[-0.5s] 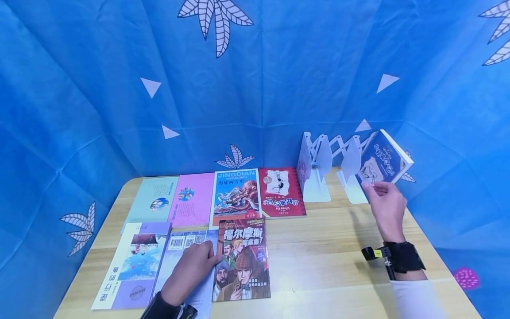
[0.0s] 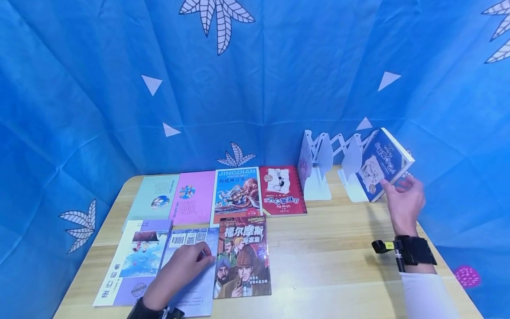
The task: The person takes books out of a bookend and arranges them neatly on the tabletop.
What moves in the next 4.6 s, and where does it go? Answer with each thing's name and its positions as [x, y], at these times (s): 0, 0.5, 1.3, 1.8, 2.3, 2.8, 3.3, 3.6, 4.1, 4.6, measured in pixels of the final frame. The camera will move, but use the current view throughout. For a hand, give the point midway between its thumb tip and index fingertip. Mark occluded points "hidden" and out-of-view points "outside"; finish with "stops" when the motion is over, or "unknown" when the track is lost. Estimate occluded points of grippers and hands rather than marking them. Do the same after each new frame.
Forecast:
blue Diary of a Wimpy Kid book: [383, 164] [383, 164] [382, 165] [384, 167] [391, 173] [395, 183] [376, 195] [362, 202] [347, 216] [329, 232]
left hand: [207, 260] [205, 257] [210, 255] [211, 254] [211, 253] [215, 250] [220, 244] [230, 239] [248, 235] [275, 237]
right hand: [391, 177] [388, 174] [380, 179] [384, 183] [399, 188] [408, 198] [397, 209] [382, 211] [365, 218] [348, 228]

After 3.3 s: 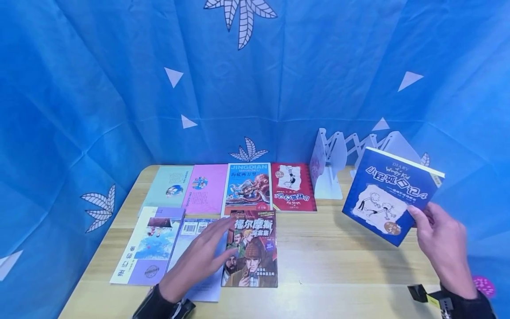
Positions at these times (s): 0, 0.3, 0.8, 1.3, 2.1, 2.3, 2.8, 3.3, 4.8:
blue Diary of a Wimpy Kid book: [390, 196] [376, 202] [359, 215] [341, 229] [325, 242] [324, 242] [320, 242] [310, 247] [305, 251]
left hand: [231, 234] [241, 231] [259, 228] [285, 231] [295, 239] [295, 239] [293, 234] [286, 238] [299, 267]
right hand: [410, 212] [395, 213] [376, 219] [359, 228] [343, 238] [340, 239] [348, 235] [351, 235] [336, 243]

